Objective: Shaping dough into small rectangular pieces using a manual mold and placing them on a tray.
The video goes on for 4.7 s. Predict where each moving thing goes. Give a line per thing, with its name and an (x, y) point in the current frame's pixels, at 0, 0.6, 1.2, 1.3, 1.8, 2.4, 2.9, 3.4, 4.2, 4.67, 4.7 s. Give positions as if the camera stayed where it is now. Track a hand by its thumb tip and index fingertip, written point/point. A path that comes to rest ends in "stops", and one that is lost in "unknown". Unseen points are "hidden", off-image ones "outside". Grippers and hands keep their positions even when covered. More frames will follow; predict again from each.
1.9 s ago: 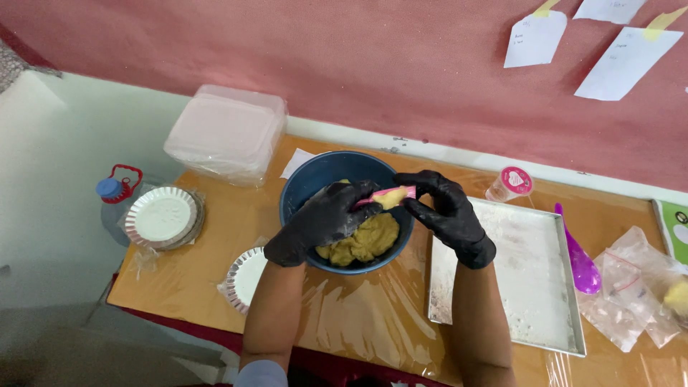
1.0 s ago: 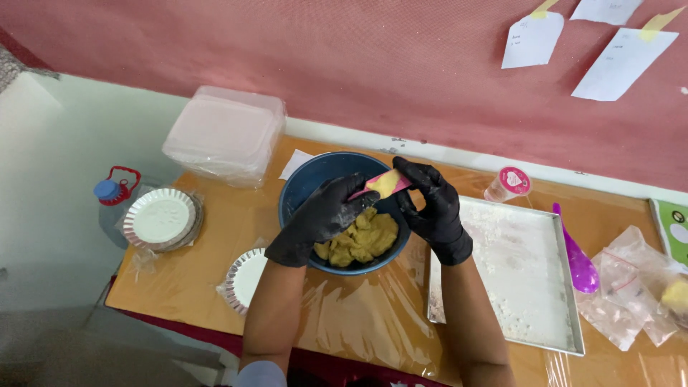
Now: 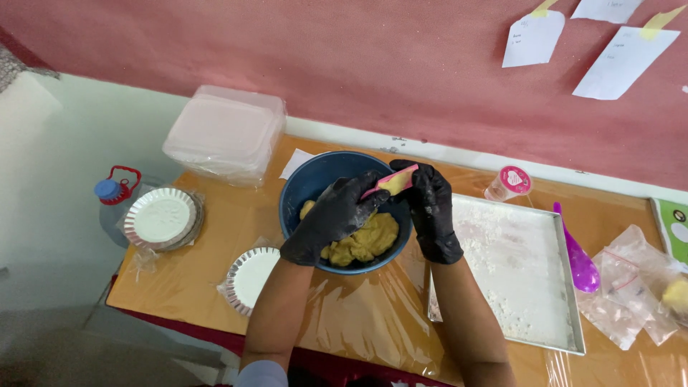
left hand: (383, 193)/(380, 178) (381, 195)/(378, 180) (385, 199)/(384, 179) (384, 195)/(381, 177) (376, 194)/(372, 181) (379, 195)/(375, 178) (381, 197)/(378, 178) (383, 191)/(381, 175) (387, 178)/(386, 175) stops
right hand: (415, 166)/(402, 165) (394, 175)/(401, 159) (399, 173)/(402, 163) (397, 175)/(404, 163) (402, 170)/(400, 163) (409, 168)/(404, 164) (406, 161)/(403, 161) (394, 169)/(401, 156) (388, 175)/(394, 172) (405, 166)/(402, 173) (405, 167)/(402, 175)

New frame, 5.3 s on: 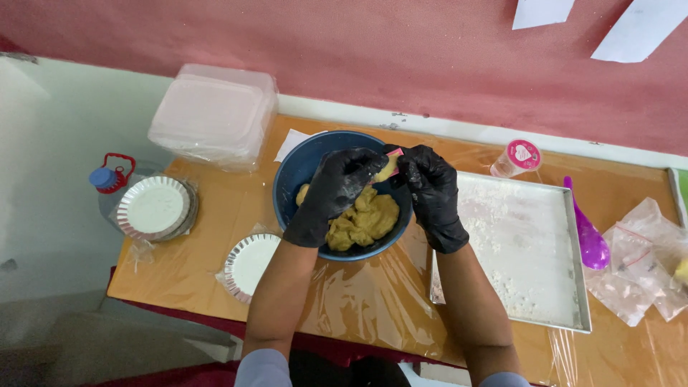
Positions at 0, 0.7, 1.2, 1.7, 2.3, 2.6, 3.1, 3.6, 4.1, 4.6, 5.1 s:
pink ridged plastic dough mold: (388, 166) (390, 161) (393, 160) (391, 159) (391, 158) (390, 159) (394, 158) (396, 156) (396, 156) (395, 156) (395, 142)
small piece of yellow dough: (387, 168) (392, 162) (395, 161) (392, 159) (392, 159) (391, 160) (396, 159) (398, 157) (398, 157) (397, 157) (393, 143)
left hand: (383, 157)/(381, 159) (391, 160)/(388, 159) (383, 158)/(385, 157) (393, 168)/(388, 167) (393, 175)/(384, 161) (394, 177)/(386, 162) (387, 169)/(387, 155) (385, 158)/(387, 159) (386, 157)/(386, 159) (395, 170)/(392, 161) (380, 160)/(379, 151)
right hand: (399, 156)/(399, 164) (402, 146)/(399, 152) (407, 145)/(404, 155) (413, 146)/(406, 154) (412, 142)/(408, 150) (414, 145)/(408, 152) (417, 141)/(410, 146) (418, 139)/(409, 145) (417, 144)/(411, 145) (421, 142)/(413, 139) (383, 164)/(393, 149)

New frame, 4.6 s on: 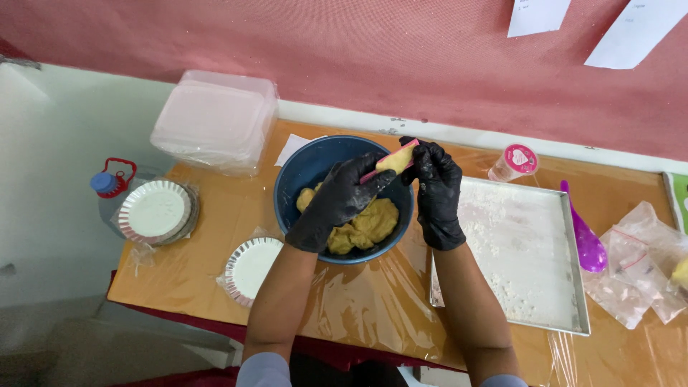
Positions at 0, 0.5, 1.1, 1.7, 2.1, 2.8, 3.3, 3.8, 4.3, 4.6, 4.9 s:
pink ridged plastic dough mold: (393, 159) (394, 146) (403, 157) (407, 158) (409, 159) (410, 161) (407, 160) (408, 160) (406, 159) (400, 159) (390, 163)
small piece of yellow dough: (396, 160) (392, 147) (402, 157) (406, 158) (407, 160) (407, 163) (407, 161) (405, 162) (406, 161) (401, 161) (390, 166)
left hand: (394, 173)/(391, 165) (379, 164)/(378, 154) (391, 172)/(398, 163) (394, 172)/(399, 162) (393, 170)/(400, 163) (391, 175)/(394, 173) (391, 173)/(393, 171) (393, 173)/(395, 166) (388, 174)/(390, 168) (388, 175)/(389, 168) (401, 181)/(399, 168)
right hand: (419, 145)/(412, 143) (382, 168)/(392, 153) (394, 170)/(400, 158) (402, 166)/(407, 171) (407, 154)/(406, 171) (415, 148)/(413, 158) (421, 152)/(414, 164) (419, 151)/(411, 167) (425, 146)/(401, 162) (422, 151)/(415, 156) (405, 154)/(400, 156)

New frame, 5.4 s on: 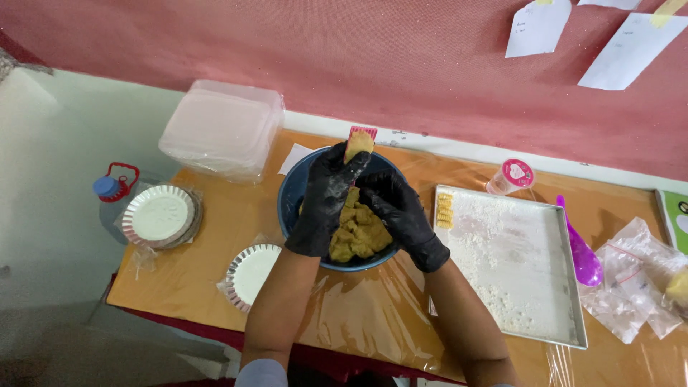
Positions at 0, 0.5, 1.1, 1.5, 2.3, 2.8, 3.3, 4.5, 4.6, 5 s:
pink ridged plastic dough mold: (359, 149) (382, 156) (372, 170) (376, 168) (377, 171) (376, 171) (377, 171) (377, 172) (377, 172) (384, 188)
small piece of yellow dough: (359, 146) (382, 156) (370, 170) (375, 168) (375, 171) (376, 171) (376, 171) (376, 172) (376, 172) (382, 188)
left hand: (370, 156)/(361, 147) (397, 177)/(381, 136) (394, 177)/(380, 146) (401, 179)/(387, 146) (385, 163)/(386, 147) (382, 159)/(388, 152) (387, 160)/(389, 151) (371, 153)/(374, 141) (372, 152)/(373, 140) (373, 209)/(372, 162)
right hand: (367, 190)/(366, 173) (392, 189)/(396, 170) (383, 196)/(388, 182) (390, 182)/(390, 181) (389, 179)/(391, 180) (389, 181)/(391, 181) (389, 181)/(390, 181) (387, 178)/(390, 180) (387, 179)/(389, 181) (405, 194)/(403, 200)

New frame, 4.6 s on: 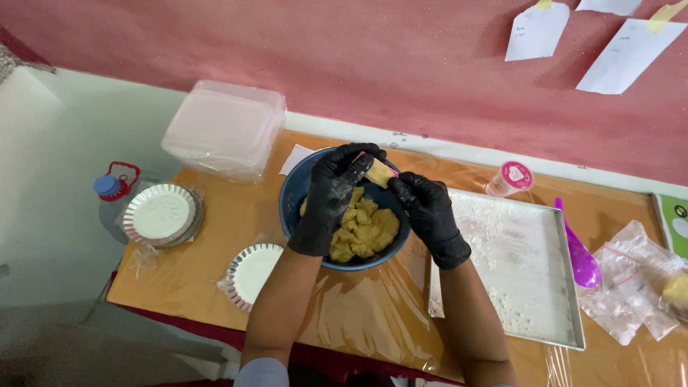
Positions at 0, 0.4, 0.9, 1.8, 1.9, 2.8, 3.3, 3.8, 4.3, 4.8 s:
pink ridged plastic dough mold: (378, 172) (385, 188) (384, 205) (382, 208) (382, 209) (387, 217) (389, 216) (377, 174) stops
small piece of yellow dough: (377, 172) (383, 188) (381, 203) (379, 208) (379, 209) (385, 217) (387, 217) (375, 173) stops
left hand: (374, 152)/(375, 140) (375, 208)/(375, 161) (378, 221)/(384, 185) (381, 226)/(389, 192) (376, 227)/(382, 192) (381, 219)/(384, 203) (382, 207)/(392, 207) (358, 158)/(375, 137) (385, 161)/(386, 152) (385, 154)/(388, 140)
right hand: (388, 179)/(390, 181) (406, 193)/(404, 200) (408, 208)/(406, 215) (403, 210)/(406, 221) (403, 210)/(406, 221) (404, 212)/(412, 229) (405, 210)/(411, 226) (391, 187)/(393, 185) (383, 185)/(388, 179) (388, 182)/(390, 180)

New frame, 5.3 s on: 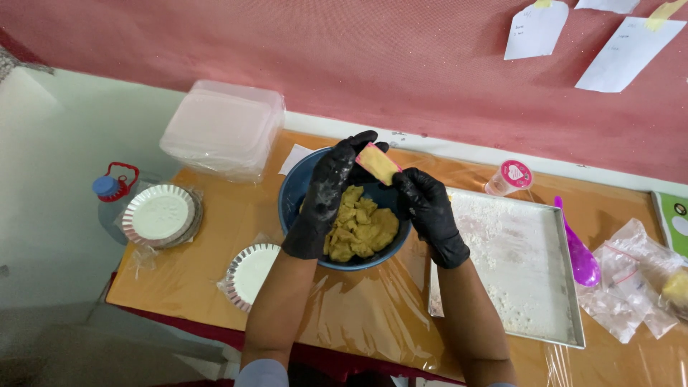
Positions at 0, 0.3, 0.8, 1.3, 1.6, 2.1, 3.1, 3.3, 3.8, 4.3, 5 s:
pink ridged plastic dough mold: (381, 166) (382, 160) (371, 156) (361, 156) (364, 154) (363, 153) (357, 160) (359, 161) (360, 163) (358, 164) (363, 161)
small piece of yellow dough: (378, 164) (381, 158) (368, 153) (357, 152) (360, 150) (360, 151) (353, 156) (354, 158) (355, 159) (355, 162) (359, 158)
left hand: (359, 152)/(372, 128) (385, 169)/(378, 155) (376, 158)/(372, 162) (383, 157)/(377, 169) (397, 157)/(392, 162) (400, 160)/(393, 159) (374, 159)/(370, 139) (369, 159)/(361, 141) (372, 164)/(357, 136) (364, 160)/(354, 136) (360, 156)/(347, 122)
right hand: (396, 178)/(392, 186) (403, 176)/(396, 180) (385, 187)/(390, 171) (382, 194)/(381, 171) (386, 197)/(384, 170) (388, 196)/(382, 171) (386, 199)/(379, 173) (386, 199)/(382, 172) (389, 195)/(383, 174) (388, 199)/(382, 176) (392, 195)/(386, 175)

